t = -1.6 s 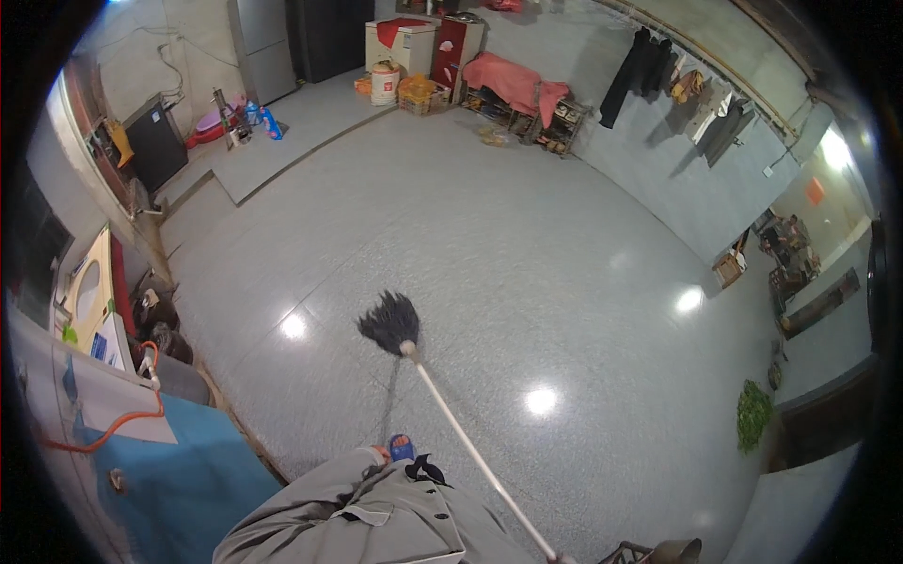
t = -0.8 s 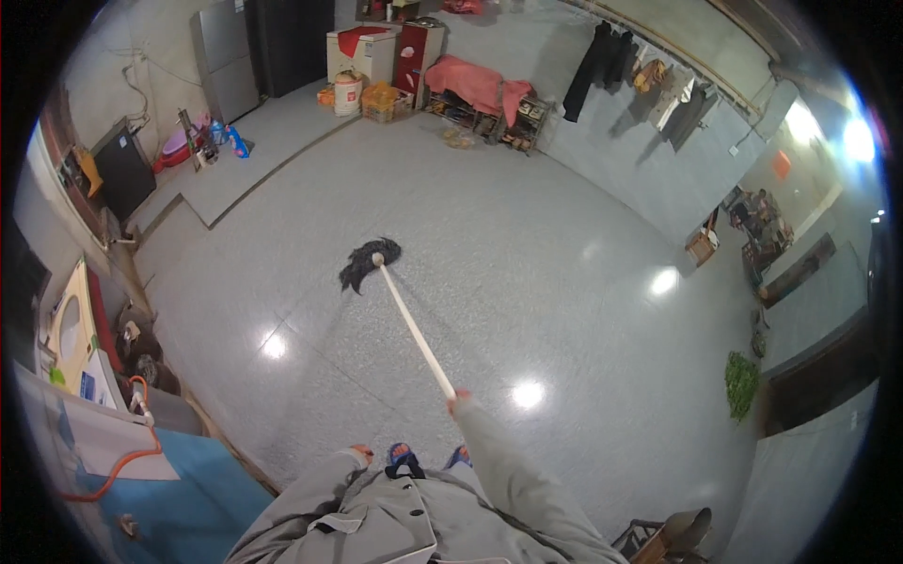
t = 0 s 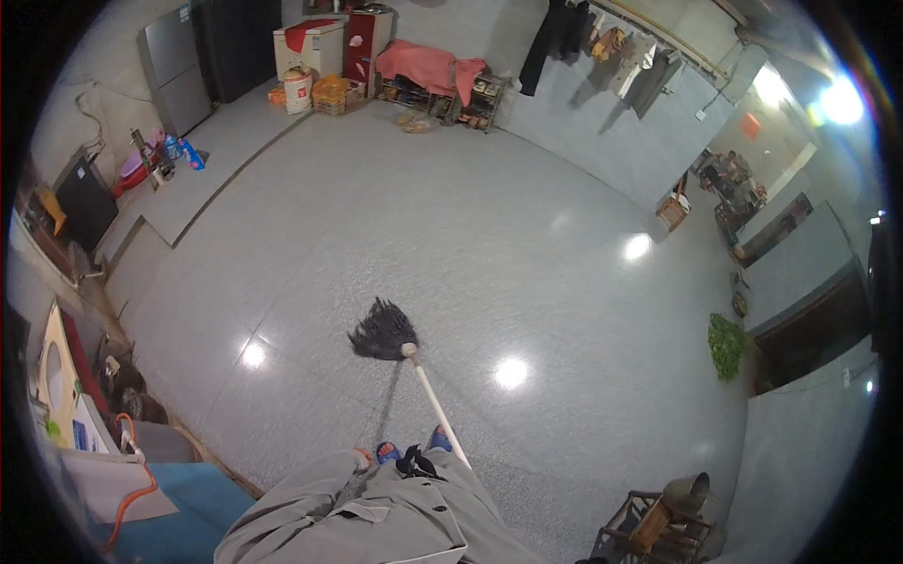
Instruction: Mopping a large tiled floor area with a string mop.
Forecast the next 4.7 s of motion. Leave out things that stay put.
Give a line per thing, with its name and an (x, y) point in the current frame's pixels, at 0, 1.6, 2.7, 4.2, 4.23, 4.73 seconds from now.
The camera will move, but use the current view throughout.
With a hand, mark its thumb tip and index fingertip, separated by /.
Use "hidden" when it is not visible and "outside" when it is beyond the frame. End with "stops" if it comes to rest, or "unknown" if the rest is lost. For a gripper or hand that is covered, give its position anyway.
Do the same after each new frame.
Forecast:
black string mop with white handle: (409, 351) (425, 275) (427, 332) (439, 305) (446, 302) (489, 233)
left hand: (373, 464)/(370, 461) (300, 435)/(291, 430) (261, 521)/(254, 507) (328, 483)/(333, 485) (332, 470)/(338, 472) (419, 328)/(418, 335)
right hand: (521, 561)/(524, 563) (395, 446)/(395, 440) (412, 449)/(411, 448) (440, 437)/(441, 431) (442, 438)/(442, 433) (469, 427)/(469, 422)

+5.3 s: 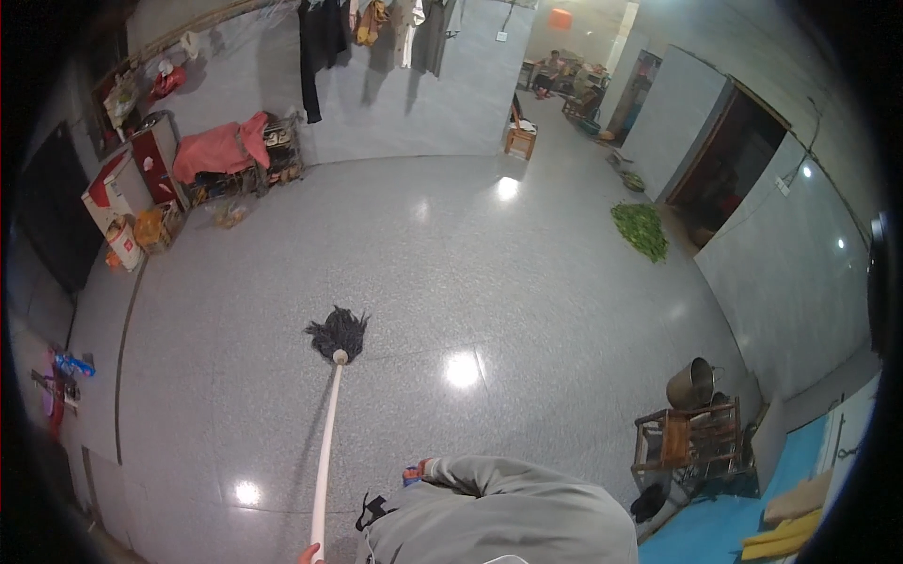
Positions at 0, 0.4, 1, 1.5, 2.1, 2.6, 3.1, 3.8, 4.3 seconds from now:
black string mop with white handle: (340, 358) (350, 306) (321, 271) (291, 311) (314, 238) (291, 280) (312, 243) (300, 240) (296, 248)
left hand: (326, 563)/(322, 548) (332, 476)/(328, 465) (309, 432)/(308, 419) (261, 487)/(260, 474) (292, 345)/(292, 333) (247, 446)/(245, 435) (290, 387)/(290, 377) (279, 391)/(278, 384) (287, 397)/(290, 395)
right hand: (412, 479)/(411, 479) (428, 477)/(429, 479) (424, 470)/(423, 471) (372, 447)/(370, 444) (384, 419)/(382, 419) (384, 424)/(385, 423) (391, 424)/(390, 425) (397, 402)/(397, 404) (382, 407)/(380, 408)

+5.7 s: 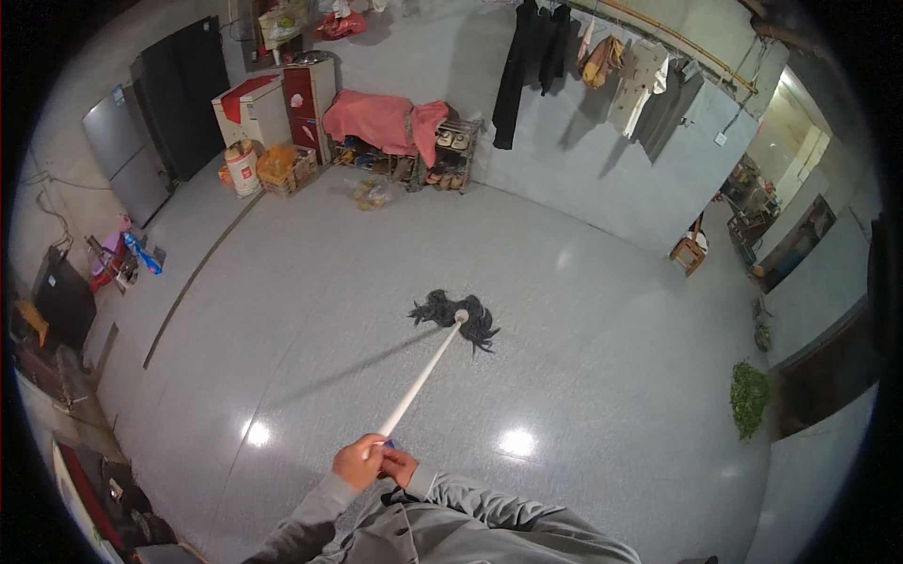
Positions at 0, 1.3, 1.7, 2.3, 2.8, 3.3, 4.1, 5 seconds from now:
black string mop with white handle: (461, 317) (476, 247) (483, 224) (476, 275) (495, 220) (496, 249) (496, 207) (491, 236)
left hand: (379, 449)/(383, 440) (368, 436)/(368, 437) (377, 435)/(375, 433) (368, 438)/(368, 435) (359, 445)/(359, 444) (385, 413)/(384, 412) (394, 401)/(395, 395) (374, 358)/(373, 359)
right hand: (380, 455)/(374, 449) (486, 364)/(480, 366) (493, 327)/(491, 333) (487, 440)/(471, 440) (495, 320)/(492, 326) (502, 431)/(501, 441) (507, 320)/(509, 323) (478, 402)/(481, 414)

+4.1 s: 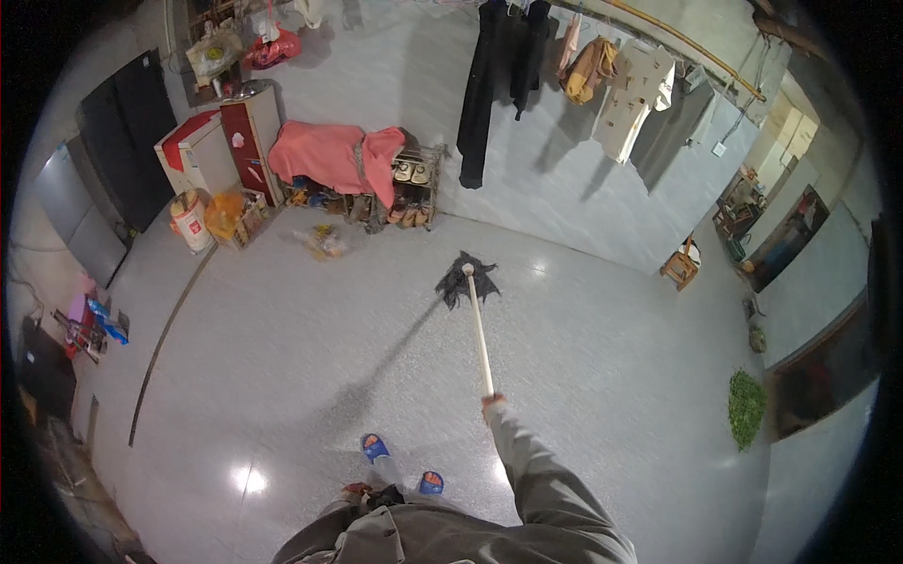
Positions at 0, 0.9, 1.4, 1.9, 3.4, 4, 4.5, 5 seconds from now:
black string mop with white handle: (468, 271) (465, 299) (458, 235) (427, 293) (359, 354) (297, 293) (289, 314) (316, 328)
left hand: (379, 495)/(379, 486) (352, 448)/(352, 447) (345, 481)/(345, 481) (375, 443)/(376, 443) (383, 430)/(378, 429) (392, 433)/(389, 431) (394, 425)/(390, 426) (385, 421)/(382, 419)
right hand: (490, 402)/(492, 404) (466, 491)/(470, 500) (452, 329)/(455, 333) (520, 510)/(530, 508) (563, 423)/(571, 416) (458, 361)/(461, 359) (471, 389)/(474, 386) (515, 382)/(519, 379)

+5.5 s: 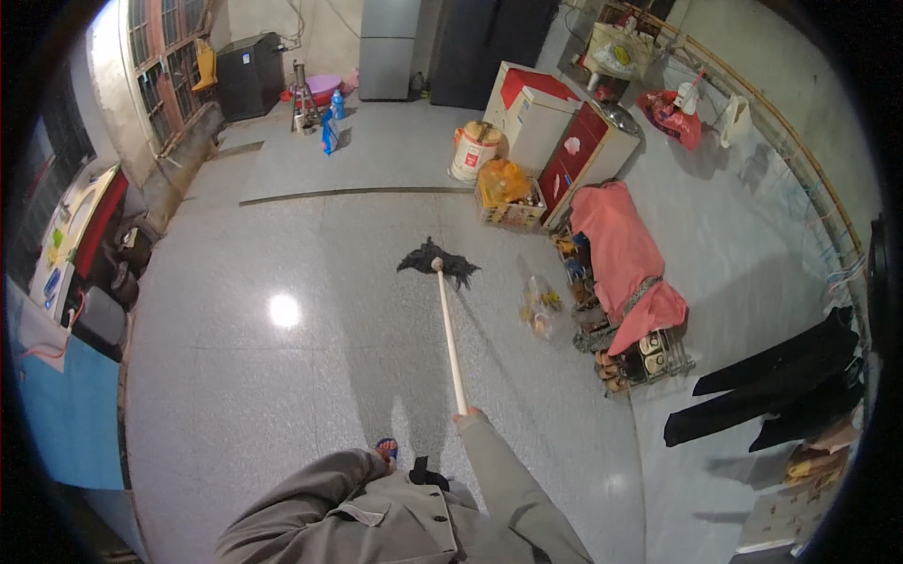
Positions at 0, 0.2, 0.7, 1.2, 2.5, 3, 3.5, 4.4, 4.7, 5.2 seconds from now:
black string mop with white handle: (437, 265) (443, 267) (459, 363) (432, 289) (412, 286) (400, 238) (462, 303) (381, 254) (421, 289) (440, 296)
left hand: (393, 461)/(391, 456) (394, 458)/(391, 454) (451, 456)/(449, 458) (462, 448)/(463, 443) (470, 412)/(464, 412) (505, 397)/(499, 398) (507, 385)/(501, 386) (512, 421)/(506, 424) (515, 385)/(507, 390) (512, 382)/(506, 385)
right hand: (455, 420)/(464, 418) (469, 429)/(476, 429) (580, 537)/(584, 535) (564, 436)/(564, 433) (609, 377)/(609, 374) (517, 308)/(522, 310) (639, 344)/(639, 343) (503, 307)/(512, 306) (613, 323)/(610, 322) (617, 334)/(615, 330)

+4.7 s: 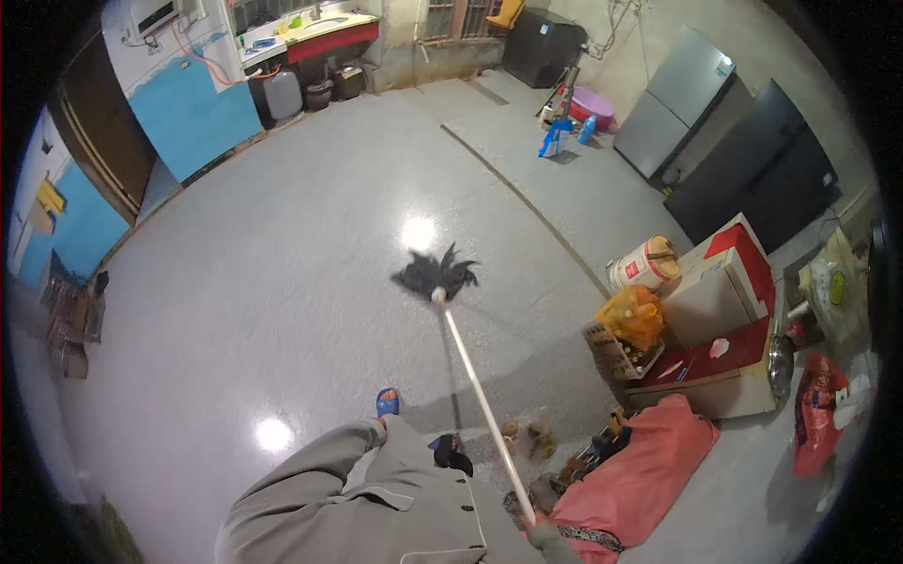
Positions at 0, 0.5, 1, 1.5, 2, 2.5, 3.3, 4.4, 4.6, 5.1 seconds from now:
black string mop with white handle: (440, 296) (449, 321) (441, 281) (438, 383) (367, 266) (349, 250) (443, 264) (496, 324) (517, 289) (543, 212)
left hand: (395, 439)/(391, 434) (404, 438)/(402, 434) (388, 444)/(388, 439) (421, 447)/(420, 440) (384, 438)/(385, 434) (367, 431)/(370, 426) (359, 420)/(357, 419) (409, 389)/(410, 390) (429, 392)/(433, 390) (480, 295)/(485, 268)
right hand: (518, 521)/(523, 518) (510, 532)/(518, 528) (497, 478)/(503, 477) outside/(564, 561) (465, 435)/(474, 439) (471, 423)/(475, 419) (473, 474)/(473, 482) (475, 538)/(473, 544) (492, 496)/(488, 503) (470, 271)/(459, 276)

